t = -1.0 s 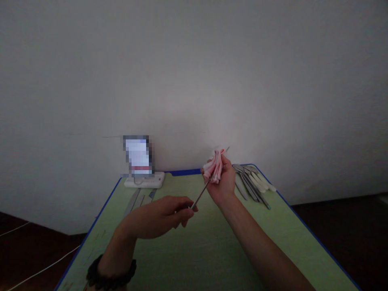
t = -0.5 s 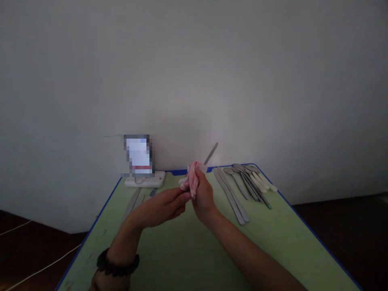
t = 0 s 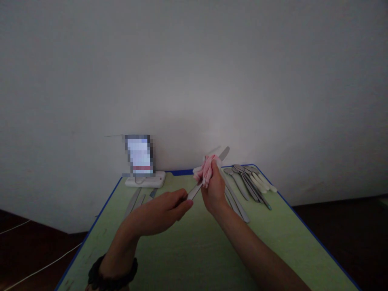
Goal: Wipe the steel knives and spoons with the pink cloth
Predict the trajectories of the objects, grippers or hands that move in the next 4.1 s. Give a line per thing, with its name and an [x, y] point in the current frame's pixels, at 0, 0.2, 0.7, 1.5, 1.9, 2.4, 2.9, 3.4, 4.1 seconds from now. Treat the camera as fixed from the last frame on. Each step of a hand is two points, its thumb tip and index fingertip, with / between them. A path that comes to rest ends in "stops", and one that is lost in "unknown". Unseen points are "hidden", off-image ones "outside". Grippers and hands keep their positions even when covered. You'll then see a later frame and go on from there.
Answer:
steel table knife: [207, 175] [204, 171] [204, 180] [201, 182] [202, 181] [199, 182] [197, 182] [195, 185] [193, 186]
pink cloth: [207, 169] [199, 173] [215, 163] [220, 161] [218, 163] [213, 163] [208, 164] [206, 166] [203, 167]
left hand: [193, 200]/[183, 212] [196, 192]/[191, 202] [191, 199]/[184, 212] [190, 200]/[178, 213] [188, 198]/[178, 212] [186, 196]/[177, 211] [187, 196]/[177, 212] [189, 194]/[178, 214] [191, 191]/[177, 214]
right hand: [213, 158]/[203, 159] [207, 160]/[196, 162] [223, 151]/[212, 151] [228, 150]/[218, 150] [226, 151]/[216, 148] [221, 152]/[209, 152] [216, 153]/[204, 159] [213, 154]/[199, 162] [210, 155]/[194, 161]

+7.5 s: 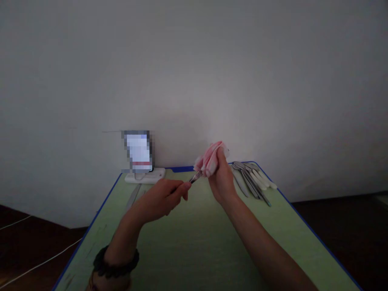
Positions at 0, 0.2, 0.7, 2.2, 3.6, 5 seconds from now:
steel table knife: [198, 175] [198, 176] [202, 177] [217, 159] [215, 164] [207, 169]
left hand: [191, 183]/[185, 202] [188, 186]/[185, 200] [186, 195]/[178, 210] [194, 189]/[192, 202] [197, 196]/[196, 207] [187, 182]/[180, 192]

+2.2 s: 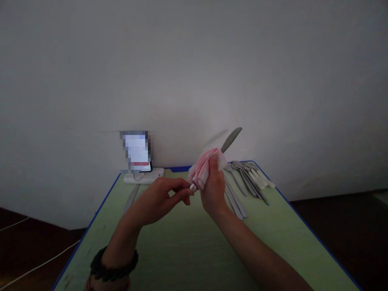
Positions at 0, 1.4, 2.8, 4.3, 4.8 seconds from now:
steel table knife: [215, 159] [213, 164] [205, 170] [200, 175] [201, 169]
pink cloth: hidden [208, 163] [216, 159] [225, 157] [199, 167]
left hand: [192, 190]/[190, 202] [195, 196]/[194, 208] [185, 183]/[178, 193] [188, 186]/[178, 197] [191, 182]/[181, 199]

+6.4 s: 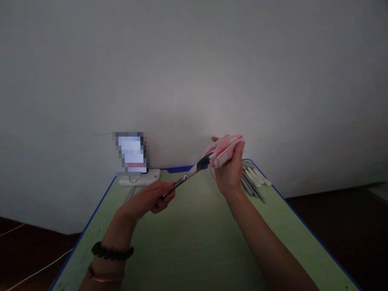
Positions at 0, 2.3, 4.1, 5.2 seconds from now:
steel table knife: [190, 173] [195, 177] [189, 192] [187, 182]
pink cloth: [225, 150] [191, 180] hidden [180, 192]
left hand: [175, 181]/[165, 200] [179, 197]/[181, 203] [179, 211]/[177, 213] [179, 208]/[178, 210]
right hand: [245, 138]/[214, 138] [192, 171]/[188, 187] unknown

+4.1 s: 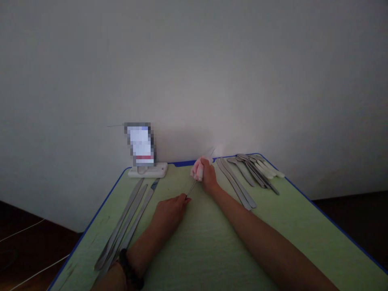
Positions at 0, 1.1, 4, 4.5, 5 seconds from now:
steel table knife: [196, 183] [194, 172] [197, 189] [191, 191] [191, 197]
pink cloth: hidden [187, 179] [202, 167] [190, 177] [193, 173]
left hand: [186, 200]/[184, 204] [186, 197]/[185, 200] [190, 214]/[186, 224] [188, 206]/[186, 217] [190, 208]/[186, 221]

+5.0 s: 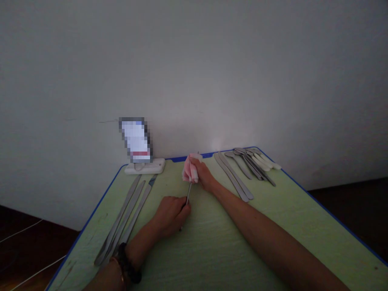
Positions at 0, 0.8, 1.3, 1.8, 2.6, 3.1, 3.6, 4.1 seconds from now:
steel table knife: [189, 191] [196, 186] [187, 184] [194, 191] [187, 190] [192, 193] [180, 182] [180, 181]
pink cloth: [191, 167] [200, 163] [185, 173] [201, 162] hidden hidden [197, 161] [189, 166]
left hand: [188, 202]/[185, 214] [193, 205]/[187, 216] [187, 193]/[187, 209] [193, 203]/[187, 221] [190, 196]/[185, 213] [194, 206]/[184, 222] [182, 188]/[177, 206] [183, 185]/[181, 201]
right hand: [189, 156]/[190, 171] [203, 148]/[199, 161] [185, 159]/[184, 174] [206, 147]/[201, 156] unknown

